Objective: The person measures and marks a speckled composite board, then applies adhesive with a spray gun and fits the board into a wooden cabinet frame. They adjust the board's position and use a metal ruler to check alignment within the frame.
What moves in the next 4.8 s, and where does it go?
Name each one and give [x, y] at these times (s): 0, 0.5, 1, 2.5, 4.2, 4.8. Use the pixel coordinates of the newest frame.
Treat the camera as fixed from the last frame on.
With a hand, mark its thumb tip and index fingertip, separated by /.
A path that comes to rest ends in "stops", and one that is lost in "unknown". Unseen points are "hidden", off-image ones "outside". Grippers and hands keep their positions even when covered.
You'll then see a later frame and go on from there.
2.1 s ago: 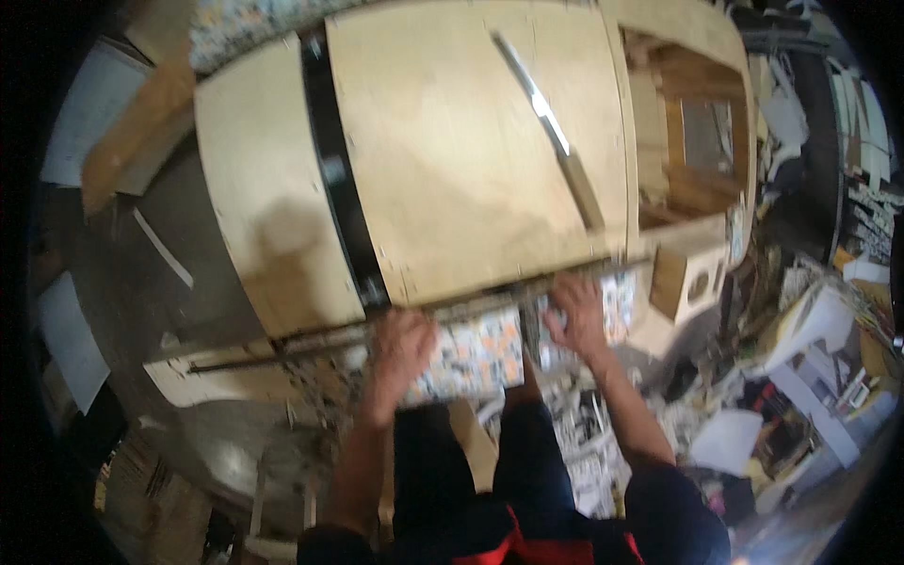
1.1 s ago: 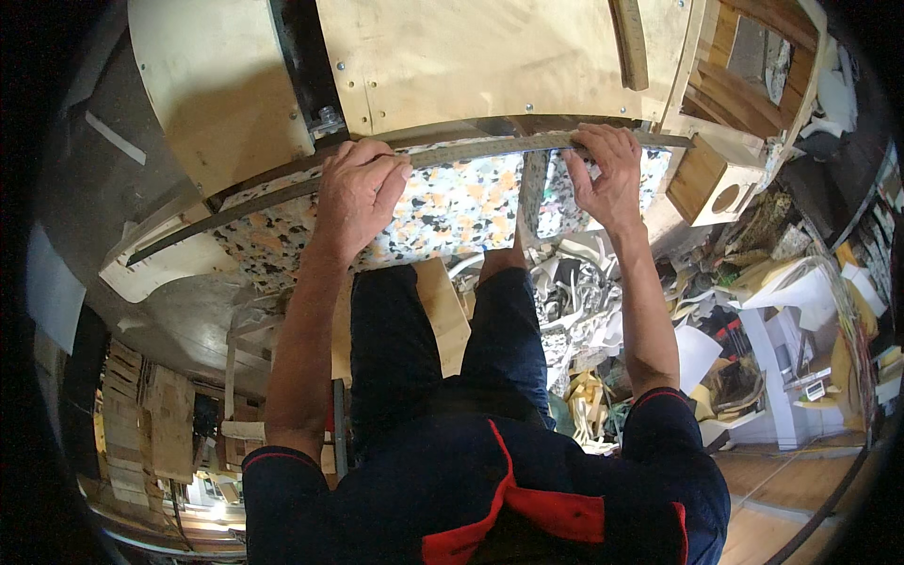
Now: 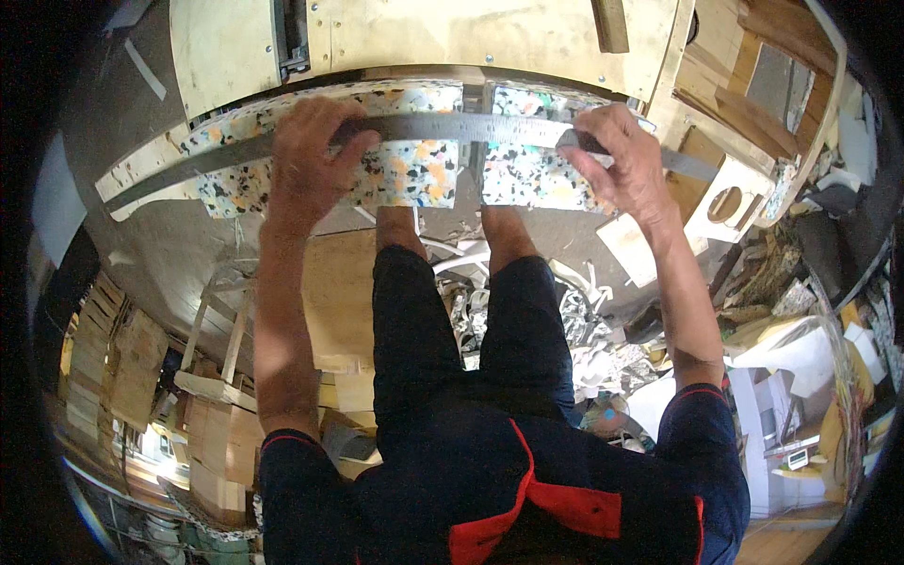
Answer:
long metal ruler: [424, 126] [419, 122] [418, 115] outside outside outside
long knife with wooden handle: [609, 17] [609, 17] [609, 17] [609, 17] [523, 28] [357, 63]
left hand: [372, 131]/[361, 107] [378, 131]/[370, 106] [376, 119]/[369, 105] [373, 110]/[306, 106] [424, 223]/[394, 228] [553, 234]/[530, 227]
right hand: [567, 145]/[576, 122] [566, 147]/[568, 127] [576, 138]/[573, 126] outside [642, 81]/[613, 46] [462, 46]/[423, 27]

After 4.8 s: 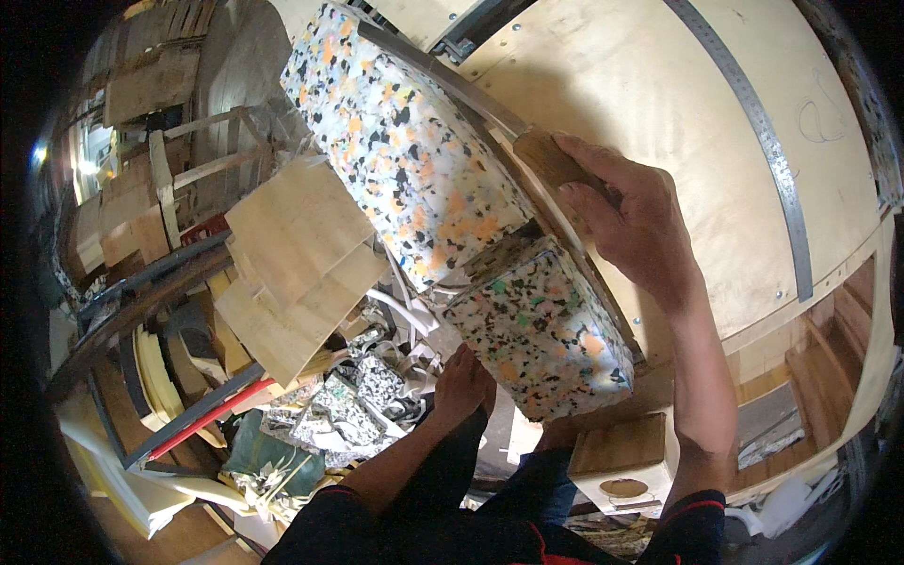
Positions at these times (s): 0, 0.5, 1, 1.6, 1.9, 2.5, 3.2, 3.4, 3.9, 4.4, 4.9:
long knife with wooden handle: [487, 107] [460, 103] [458, 98] [470, 110] [448, 92] [470, 114] [456, 105] [466, 115] [474, 120] [482, 128] [490, 140]
right hand: [571, 190]/[564, 141] [536, 172]/[532, 129] [540, 158]/[531, 121] [546, 159]/[535, 121] [525, 140]/[514, 104] [554, 160]/[536, 120] [528, 141]/[513, 105] [549, 163]/[533, 124] [566, 170]/[545, 130] [569, 172]/[548, 132] [580, 193]/[556, 147]

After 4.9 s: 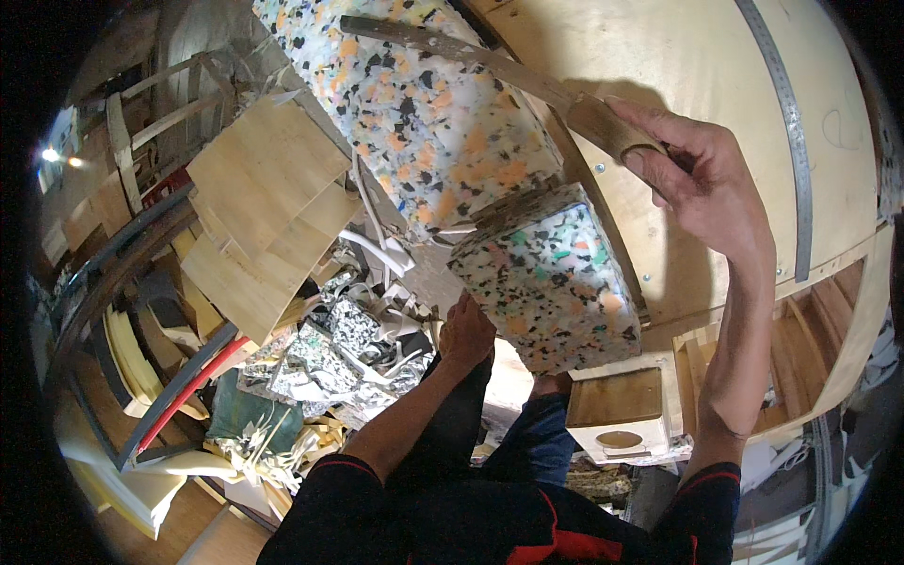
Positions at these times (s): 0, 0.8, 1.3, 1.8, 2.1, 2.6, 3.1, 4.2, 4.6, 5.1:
long knife with wooden handle: [516, 73] [518, 80] [536, 118] [510, 56] [472, 45] [466, 51] [481, 61] [561, 147] [567, 150] [588, 173]
right hand: [620, 146]/[599, 93] [622, 156]/[603, 102] [636, 182]/[616, 136] [609, 130]/[593, 80] [597, 121]/[579, 71] [590, 119]/[569, 70] [603, 136]/[578, 85] [652, 228]/[644, 172] [649, 231]/[642, 177] [663, 256]/[659, 208]

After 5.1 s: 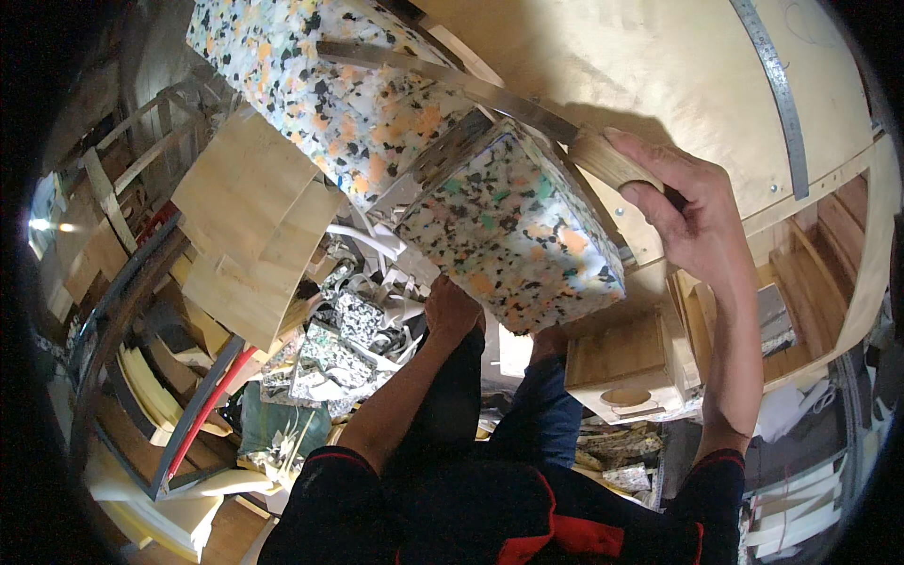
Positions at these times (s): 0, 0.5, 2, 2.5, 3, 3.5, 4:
long knife with wooden handle: [511, 103] [511, 106] [506, 92] [519, 99] [530, 126] [543, 160] [505, 178]
left hand: [465, 301]/[453, 285] [464, 293]/[453, 279] [489, 289]/[464, 266] [480, 291]/[455, 268] [469, 289]/[448, 265] [456, 283]/[436, 263] [359, 269]/[357, 234]
right hand: [621, 178]/[601, 124] [618, 186]/[602, 130] [622, 174]/[602, 121] [626, 186]/[611, 135] [634, 211]/[619, 159] [633, 273]/[634, 220] [450, 304]/[497, 270]

